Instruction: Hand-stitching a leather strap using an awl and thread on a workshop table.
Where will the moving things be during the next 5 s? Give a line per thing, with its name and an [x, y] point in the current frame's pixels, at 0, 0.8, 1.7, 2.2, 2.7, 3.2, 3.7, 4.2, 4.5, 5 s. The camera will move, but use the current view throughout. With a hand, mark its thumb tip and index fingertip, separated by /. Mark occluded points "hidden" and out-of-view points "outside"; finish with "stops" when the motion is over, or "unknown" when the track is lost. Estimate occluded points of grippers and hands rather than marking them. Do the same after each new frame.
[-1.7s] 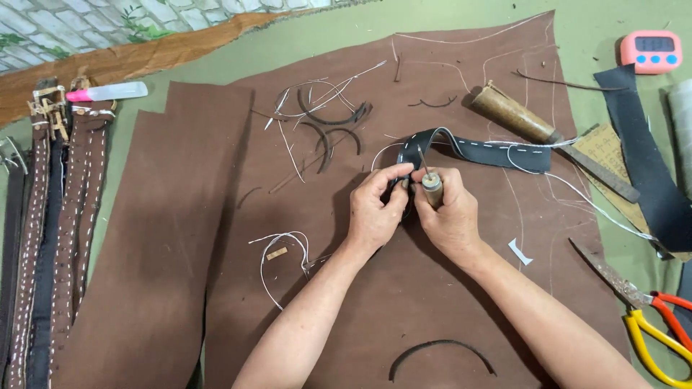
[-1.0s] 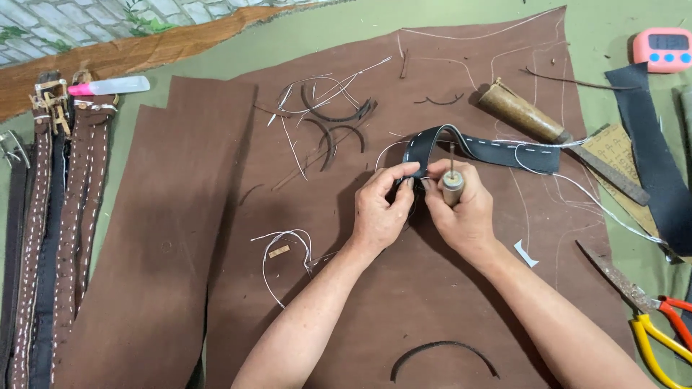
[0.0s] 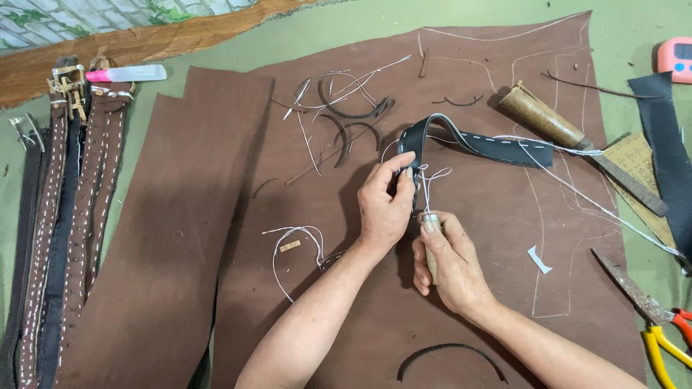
wooden-handled awl: [430, 221] [431, 219] [444, 219] stops
right hand: [426, 222]/[416, 219] [428, 218]/[417, 219] [440, 215]/[430, 221] [436, 222]/[426, 229] stops

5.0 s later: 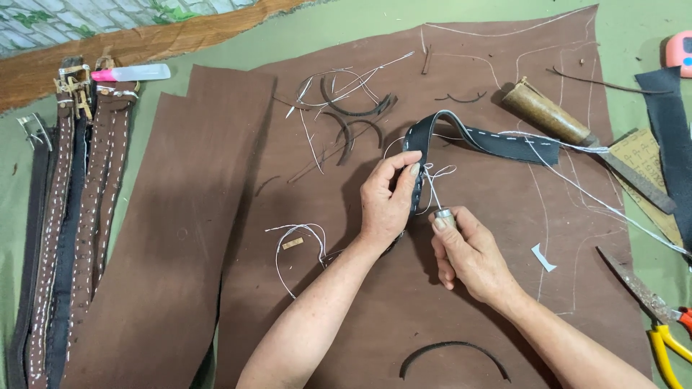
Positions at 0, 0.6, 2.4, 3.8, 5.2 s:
black and brown stitched leather strap: [418, 139] [419, 137] [426, 150] [447, 200] [446, 191]
wooden-handled awl: [443, 217] [445, 216] hidden [589, 133] hidden
long white stitching thread: [566, 179] [567, 179] [579, 201] [526, 200] [566, 210]
left hand: [413, 164]/[414, 151] [424, 169]/[418, 147] [418, 184]/[424, 159] [422, 202]/[431, 205] [415, 198]/[426, 184]
right hand: [440, 218]/[429, 224] [442, 217]/[429, 221] [687, 187]/[689, 174] [584, 146]/[593, 139] outside

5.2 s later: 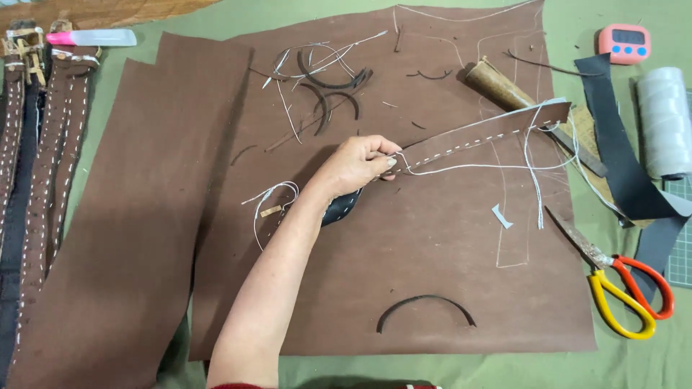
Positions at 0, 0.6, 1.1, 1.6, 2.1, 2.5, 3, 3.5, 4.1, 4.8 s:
black and brown stitched leather strap: [416, 157] [417, 146] [410, 151] [408, 148] [411, 147] [412, 147] [413, 146] [417, 129] [418, 107] [427, 134]
wooden-handled awl: hidden [405, 161] [469, 9] [450, 110] [434, 191] [430, 189] [427, 188] [426, 178] [417, 154] [429, 165]
long white stitching thread: [519, 168] [511, 167] [440, 98] [363, 99] [279, 101] stops
left hand: [389, 163]/[398, 151] [389, 162]/[398, 151] [389, 169]/[398, 157] [387, 162]/[394, 155] [388, 162]/[391, 155] [393, 163]/[396, 155] [393, 161]/[398, 155] [394, 145]/[400, 140] [387, 126]/[407, 125] [416, 142]/[421, 145]
right hand: [638, 278]/[638, 247] [405, 178]/[421, 167] [462, 58]/[493, 56] unknown

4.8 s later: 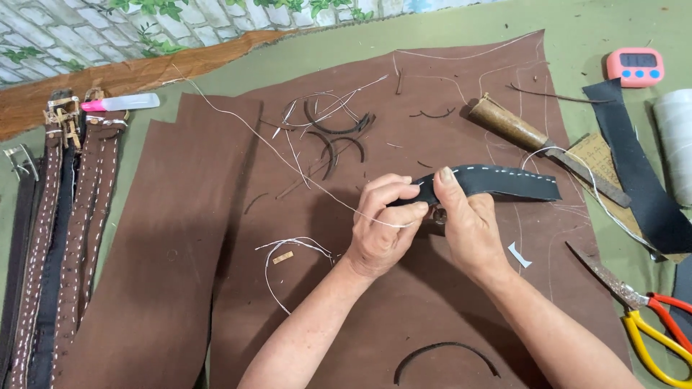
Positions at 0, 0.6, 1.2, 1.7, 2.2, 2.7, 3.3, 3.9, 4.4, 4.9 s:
black and brown stitched leather strap: [432, 188] [438, 192] [440, 199] [438, 201] [438, 204] [437, 207] [439, 204] [432, 206] [438, 207] [434, 198]
wooden-handled awl: [438, 215] [445, 220] [446, 228] [445, 230] [444, 232] hidden hidden hidden hidden hidden
left hand: [420, 201]/[425, 206] [432, 206]/[436, 211] [434, 211]/[438, 217] [434, 214]/[438, 219] [433, 216]/[438, 221] [430, 216]/[435, 220] [431, 215]/[436, 219] [427, 216]/[432, 218] [431, 214]/[435, 219] [427, 210]/[431, 211]
right hand: [445, 177]/[429, 202] [456, 180]/[438, 201] [459, 193]/[443, 208] [458, 194]/[442, 211] [457, 196]/[441, 211] [458, 202]/[443, 218] [461, 197]/[448, 217] [456, 197]/[446, 219] [465, 200]/[455, 221] [455, 190]/[449, 215]

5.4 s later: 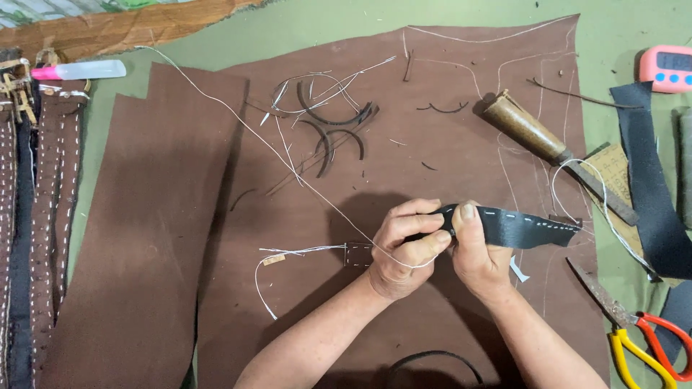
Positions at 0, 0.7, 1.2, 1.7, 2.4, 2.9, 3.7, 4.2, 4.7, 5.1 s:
black and brown stitched leather strap: [450, 217] [435, 201] [440, 208] [442, 217] [437, 223] [441, 210] [440, 205] [439, 212] stops
wooden-handled awl: hidden [443, 238] [455, 250] [453, 257] [453, 266] [451, 255] [448, 250] [446, 258] [446, 263] [456, 261]
left hand: [447, 233]/[450, 238] [416, 211]/[413, 201] [416, 211]/[420, 208] [424, 216]/[424, 219] [422, 221]/[419, 229] [412, 221]/[408, 222] [434, 234]/[414, 215] [414, 223]/[412, 225] [409, 221]/[408, 224] [413, 225]/[409, 228]
right hand: [473, 210]/[463, 237] [437, 243]/[432, 222] [447, 256]/[440, 244] [445, 267]/[441, 252] [440, 273]/[437, 256] [443, 257]/[438, 247] [435, 254]/[436, 240] [447, 257]/[434, 252] [448, 264]/[436, 255] [445, 266]/[446, 247]

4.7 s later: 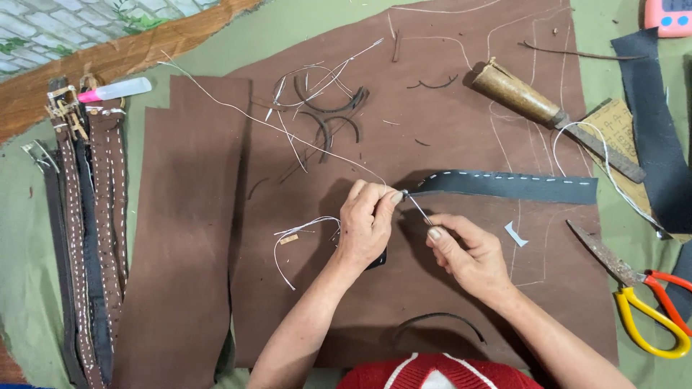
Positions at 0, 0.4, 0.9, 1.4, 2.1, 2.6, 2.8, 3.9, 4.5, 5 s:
wooden-handled awl: [434, 229] [445, 227] [444, 230] [440, 230] [443, 235] [457, 245] [471, 241] [457, 221] hidden hidden
long white stitching thread: [281, 130] [281, 130] [281, 130] [281, 130] [281, 130] [282, 130] [280, 131] [280, 133] [392, 197] [535, 279]
left hand: [395, 193]/[395, 196] [400, 197]/[397, 200] [406, 208]/[414, 179] [405, 206]/[424, 189] [402, 207]/[419, 189] [394, 199]/[408, 178] [397, 200]/[402, 168] [397, 202]/[401, 166] [396, 199]/[397, 164] [398, 199]/[406, 178]
right hand: [435, 230]/[425, 223] [436, 233]/[436, 215] [436, 237]/[429, 217] [435, 238]/[429, 220] [442, 236]/[432, 224] [454, 250]/[444, 235] [458, 249]/[459, 226] [444, 229]/[447, 213] unknown

